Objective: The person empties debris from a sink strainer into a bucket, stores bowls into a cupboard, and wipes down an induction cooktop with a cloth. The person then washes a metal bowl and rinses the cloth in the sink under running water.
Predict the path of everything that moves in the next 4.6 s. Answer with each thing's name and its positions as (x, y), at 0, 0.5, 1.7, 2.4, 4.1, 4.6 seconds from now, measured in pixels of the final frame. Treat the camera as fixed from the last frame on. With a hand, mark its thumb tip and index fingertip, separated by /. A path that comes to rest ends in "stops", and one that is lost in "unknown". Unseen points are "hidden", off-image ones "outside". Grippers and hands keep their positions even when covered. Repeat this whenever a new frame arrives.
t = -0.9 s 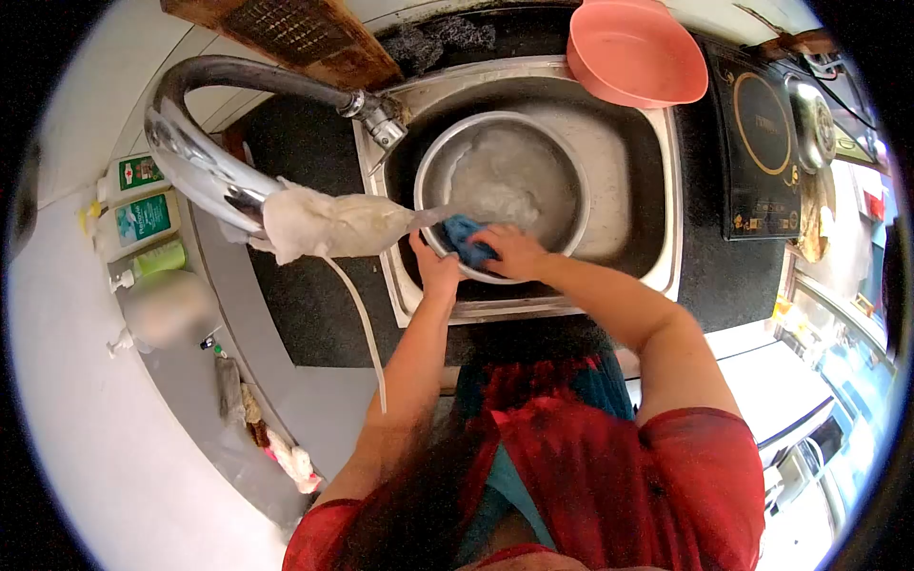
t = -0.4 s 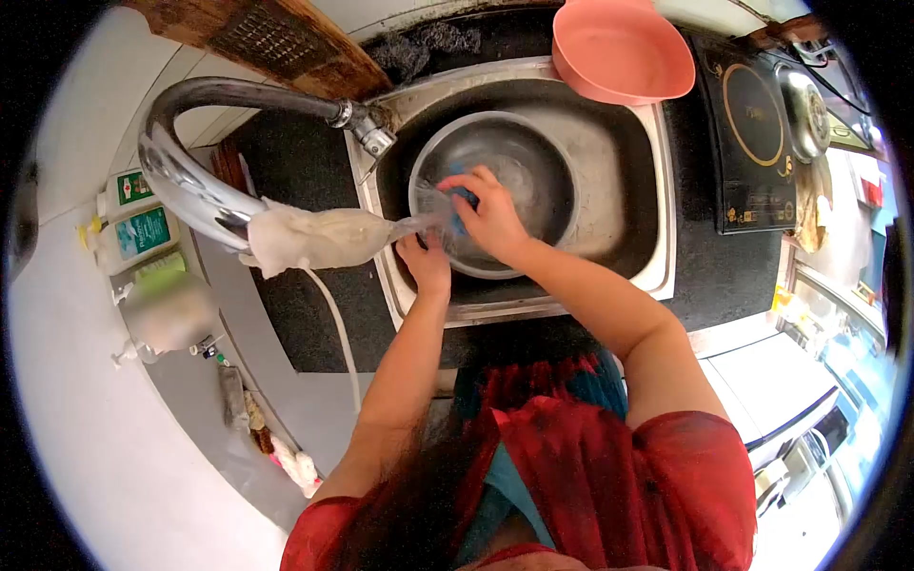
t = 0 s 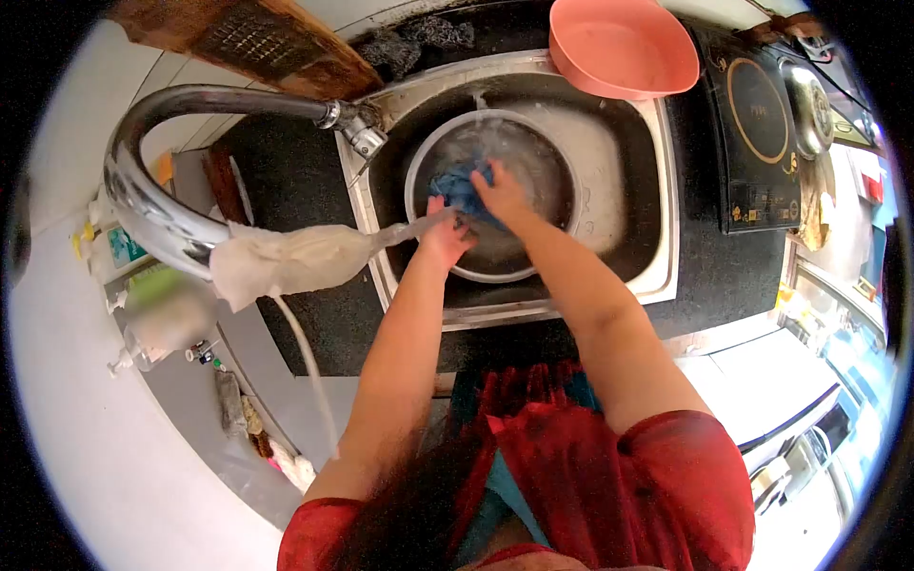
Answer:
blue cloth: (463, 188) (457, 232) (451, 215) (475, 185) (504, 282) (497, 181)
left hand: (441, 195)/(438, 200) (449, 200)/(468, 199) (429, 197)/(458, 194) (409, 196)/(411, 194) (476, 290)/(523, 239) (531, 225)/(519, 221)
right hand: (477, 179)/(485, 165) (439, 198)/(446, 191) (443, 229)/(450, 218) (503, 189)/(509, 174) (530, 218)/(477, 197) (468, 184)/(474, 174)

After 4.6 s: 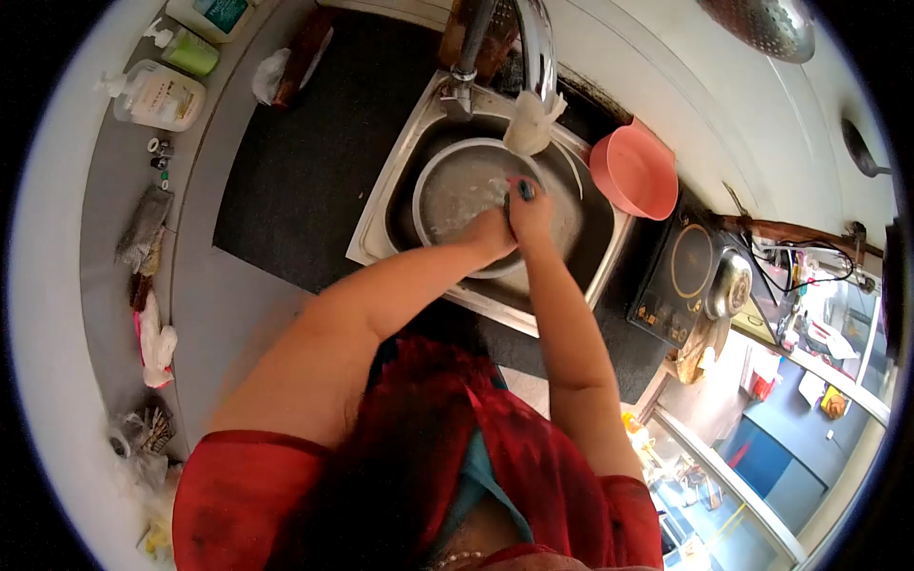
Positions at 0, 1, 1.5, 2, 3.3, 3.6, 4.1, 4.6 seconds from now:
blue cloth: (521, 194) (539, 239) (468, 222) (348, 204) (451, 246) (499, 243) (580, 379) (566, 374)
large metal bowl: (478, 204) (478, 204) (480, 206) (512, 216) (343, 199) stops
left hand: (521, 234)/(512, 228) (557, 268)/(535, 264) (466, 249)/(450, 240) (363, 237)/(354, 229) (414, 223)/(420, 191) (494, 248)/(515, 225) (526, 496)/(582, 479) (636, 388)/(678, 351)
right hand: (507, 182)/(510, 180) (539, 192)/(516, 185) (531, 231)/(538, 232) (546, 257)/(558, 248) (459, 258)/(478, 229) (514, 305)/(532, 291) (560, 303)/(578, 297) (612, 270)/(644, 285)

